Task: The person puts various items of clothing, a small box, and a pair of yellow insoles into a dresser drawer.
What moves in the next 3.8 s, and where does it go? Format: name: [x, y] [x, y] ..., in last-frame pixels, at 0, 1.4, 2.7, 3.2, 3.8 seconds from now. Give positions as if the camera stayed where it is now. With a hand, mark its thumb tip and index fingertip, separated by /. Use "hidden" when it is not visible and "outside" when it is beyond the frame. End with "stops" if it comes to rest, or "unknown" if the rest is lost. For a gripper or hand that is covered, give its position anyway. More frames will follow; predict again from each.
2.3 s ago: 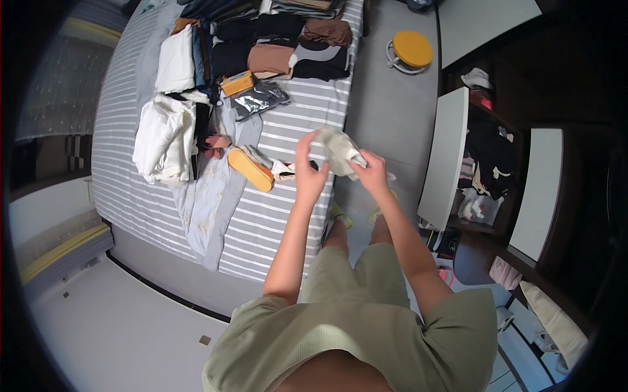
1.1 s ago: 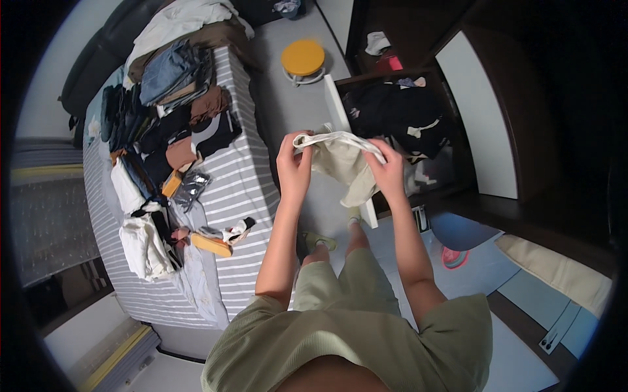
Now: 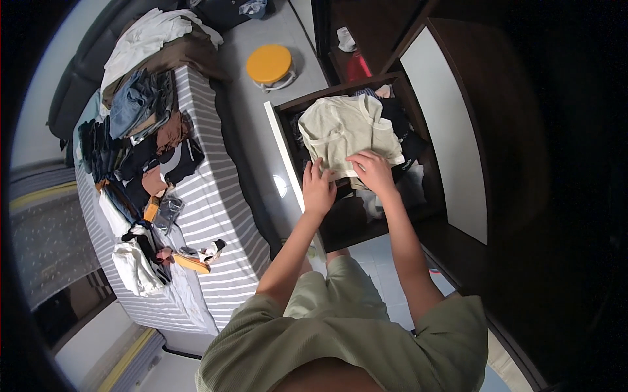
left hand: [331, 185]/[332, 171] [222, 257]/[210, 248] [198, 274]/[193, 269] [182, 244]/[176, 241] [183, 229]/[183, 231]
right hand: [355, 163]/[351, 160] [243, 241]/[241, 241] [198, 253]/[195, 252] [188, 215]/[184, 205] [193, 205]/[194, 196]

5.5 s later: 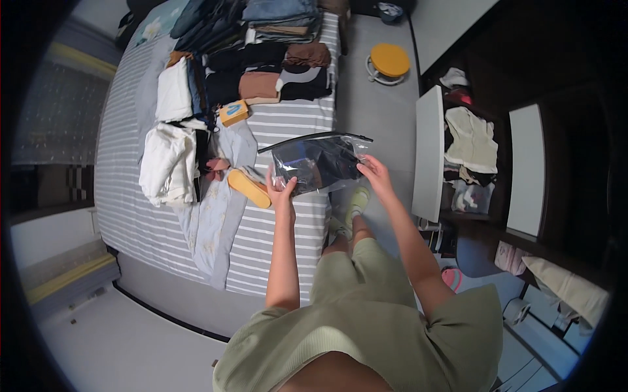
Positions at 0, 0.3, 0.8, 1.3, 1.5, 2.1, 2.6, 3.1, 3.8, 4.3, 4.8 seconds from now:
clear plastic bag of dark clothing: [316, 163] [354, 166] [434, 176] [473, 197] [467, 196] [456, 193] [450, 194] [443, 191] [460, 198] stops
left hand: [292, 176]/[277, 169] [333, 176]/[324, 164] [416, 176]/[410, 165] [455, 201]/[442, 169] [446, 200]/[443, 170] [440, 202]/[452, 185] [438, 205]/[443, 187] [431, 203]/[432, 183] [445, 195]/[449, 191] [402, 186]/[405, 177] [347, 191]/[348, 181]
right hand: [358, 165]/[357, 155] [393, 172]/[393, 164] [454, 191]/[455, 186] [488, 211]/[489, 205] [482, 209]/[483, 203] [453, 204]/[461, 186] [446, 206]/[452, 184] [443, 205]/[447, 183] [451, 199]/[453, 189] [416, 193]/[414, 184] [361, 191]/[357, 181]

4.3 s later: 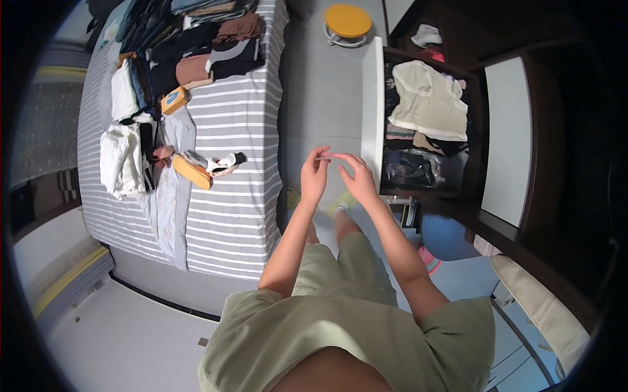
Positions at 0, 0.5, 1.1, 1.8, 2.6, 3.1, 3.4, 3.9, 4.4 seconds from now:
pink bra: [162, 155] [162, 155] [162, 155] [162, 155] [164, 155] [158, 157] [160, 163] [169, 161] [198, 161]
left hand: [324, 160]/[328, 148] [263, 170]/[265, 158] [222, 186]/[219, 176] [187, 175]/[179, 172] [173, 147]/[172, 151] [171, 160]/[173, 161] [175, 170]/[173, 167] [184, 182]/[189, 170] [204, 181]/[209, 162]
right hand: [341, 167]/[338, 156] [273, 169]/[268, 158] [225, 185]/[218, 175] [190, 166]/[182, 159] [182, 156]/[175, 147] [176, 157]/[168, 154] [173, 153]/[168, 146] [179, 148]/[187, 123] [220, 149]/[231, 123]

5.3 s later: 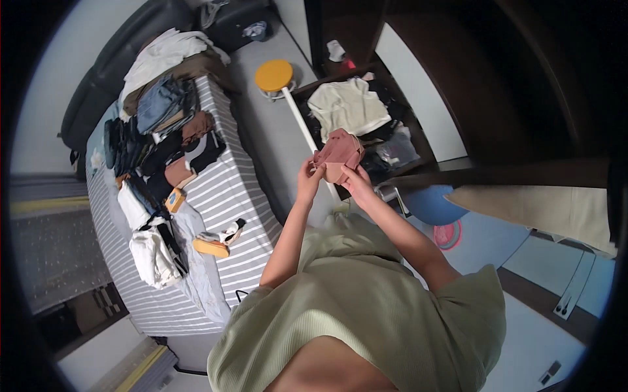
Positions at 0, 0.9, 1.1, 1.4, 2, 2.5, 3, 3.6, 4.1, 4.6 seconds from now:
pink bra: [339, 155] [391, 148] [400, 150] [404, 151] [399, 146] stops
left hand: [322, 165]/[318, 157] [379, 158]/[379, 142] [380, 160]/[385, 144] [378, 166]/[393, 147] [375, 163]/[386, 148] [354, 159]/[359, 146] [320, 154]/[321, 141] [276, 193]/[272, 182] [250, 234]/[244, 225] [224, 274]/[220, 265]
right hand: [343, 167]/[343, 159] [392, 162]/[395, 161] [395, 163]/[400, 164] [398, 162]/[407, 163] [384, 164]/[397, 164] [373, 164]/[383, 158] [343, 156]/[345, 143] [296, 174]/[288, 165] [264, 216]/[256, 210] [237, 248]/[232, 243]

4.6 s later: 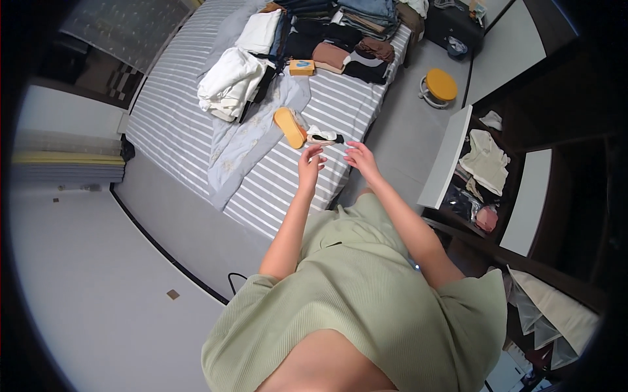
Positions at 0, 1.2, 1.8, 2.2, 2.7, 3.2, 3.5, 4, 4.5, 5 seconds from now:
bunch of hair ties: [282, 69] [282, 69] [282, 70] [285, 69] [292, 83] [294, 88] [302, 95] [309, 118] [347, 145] [418, 163]
left hand: [317, 155]/[319, 145] [299, 101]/[296, 97] [297, 87]/[286, 89] [293, 86]/[288, 90] [291, 88]/[294, 88] [297, 88]/[301, 88] [301, 91]/[304, 92] [302, 125]/[304, 122] [335, 152]/[338, 150] [414, 162]/[411, 162]
right hand: [350, 151]/[347, 143] [304, 82]/[300, 76] [284, 76]/[277, 68] [285, 76]/[283, 73] [299, 95]/[297, 93] [308, 91]/[308, 84] [319, 89]/[307, 91] [321, 99]/[303, 97] [363, 121]/[344, 118] [432, 151]/[421, 144]

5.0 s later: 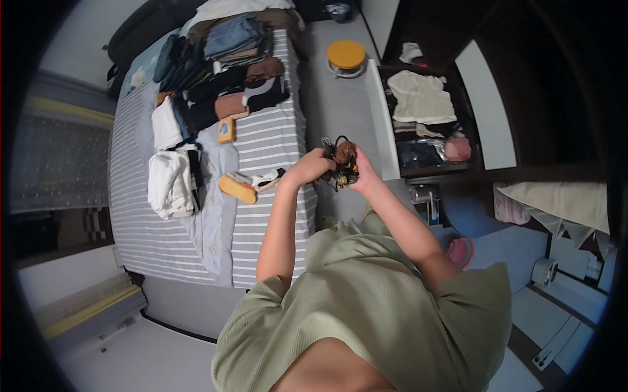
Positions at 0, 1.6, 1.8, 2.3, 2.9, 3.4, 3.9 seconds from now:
pink bra: [457, 149] [457, 149] [457, 149] [462, 149] [457, 143] [461, 143] [466, 140]
bunch of hair ties: [342, 163] [455, 150] [463, 154] [470, 162] [469, 159] [460, 159] [471, 156]
left hand: [334, 167]/[335, 166] [447, 168]/[451, 145] [455, 167]/[460, 153] [468, 157]/[463, 160] [456, 163]/[460, 162] [438, 169]/[441, 162] [456, 155]/[462, 150]
right hand: [351, 140]/[336, 142] [453, 154]/[449, 152] [461, 162]/[458, 160] [463, 167]/[463, 175] [471, 165]/[470, 170] [454, 167]/[457, 165] [455, 157]/[463, 156]

